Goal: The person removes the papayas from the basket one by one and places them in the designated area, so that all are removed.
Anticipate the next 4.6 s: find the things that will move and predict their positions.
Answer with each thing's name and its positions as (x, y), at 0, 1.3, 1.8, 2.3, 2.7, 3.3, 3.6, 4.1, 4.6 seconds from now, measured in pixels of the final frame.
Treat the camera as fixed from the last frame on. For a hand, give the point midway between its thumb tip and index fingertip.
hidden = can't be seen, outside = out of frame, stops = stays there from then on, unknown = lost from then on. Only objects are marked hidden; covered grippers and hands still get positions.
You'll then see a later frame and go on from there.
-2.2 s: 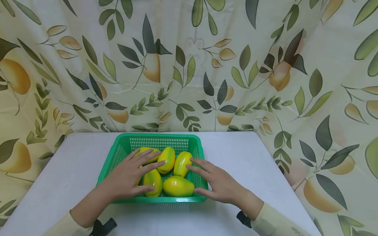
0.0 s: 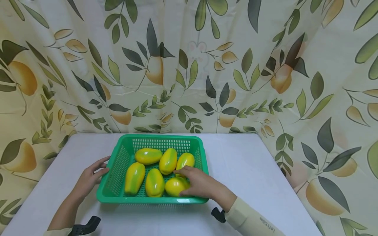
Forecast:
yellow-green papaya: (177, 187) (177, 188) (177, 187) (178, 186) (179, 183) (181, 178) (183, 174) (187, 166) (196, 158)
right hand: (183, 183) (183, 187) (183, 186) (184, 183) (185, 180) (187, 172) (189, 167) (195, 158) (206, 151)

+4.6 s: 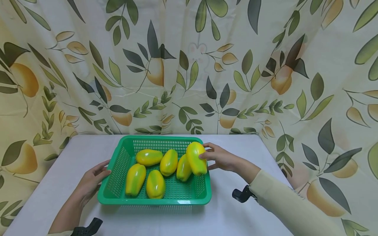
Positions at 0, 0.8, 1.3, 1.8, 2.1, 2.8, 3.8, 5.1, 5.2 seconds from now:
yellow-green papaya: (197, 159) (207, 153) (213, 150) (215, 152) (216, 153) (217, 157) stops
right hand: (206, 151) (217, 145) (222, 144) unknown

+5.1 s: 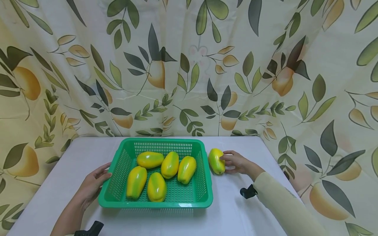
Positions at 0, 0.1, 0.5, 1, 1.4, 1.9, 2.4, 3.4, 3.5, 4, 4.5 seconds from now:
right hand: (229, 155) (230, 154) (227, 143) (190, 152) (175, 169) (168, 179) (167, 182) (166, 183) (166, 183) (167, 182) (170, 181)

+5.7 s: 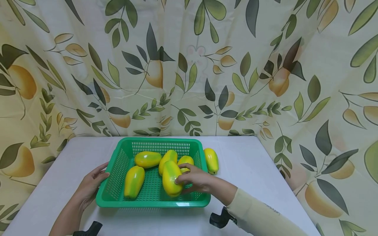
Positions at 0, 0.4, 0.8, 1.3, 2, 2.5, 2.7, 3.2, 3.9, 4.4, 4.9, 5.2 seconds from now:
yellow-green papaya: (172, 179) (181, 177) (187, 173) (200, 164) (216, 156) (225, 154) (227, 155) (228, 159) stops
right hand: (183, 174) (191, 172) (198, 168) (211, 160) (226, 152) (235, 151) (237, 152) (238, 156) (238, 158) (238, 158) (239, 157) (242, 157)

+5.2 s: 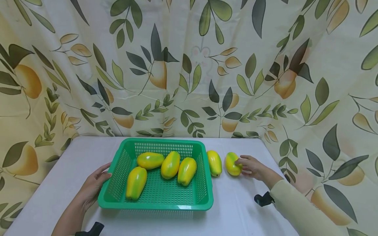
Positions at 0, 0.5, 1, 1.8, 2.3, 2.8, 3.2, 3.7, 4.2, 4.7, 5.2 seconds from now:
right hand: (245, 159) (248, 158) (238, 147) (192, 146) (180, 153) (178, 155) (175, 158) (173, 162) (172, 164) (171, 165) (170, 167)

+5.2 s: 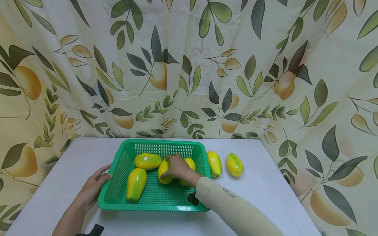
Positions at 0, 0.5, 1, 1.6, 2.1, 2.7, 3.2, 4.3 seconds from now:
yellow-green papaya: (166, 170) (166, 171) (166, 171) (165, 170) (165, 170) (167, 169) (167, 168) (176, 167)
right hand: (170, 168) (170, 168) (170, 168) (169, 167) (169, 165) (173, 162) (175, 162) (186, 161)

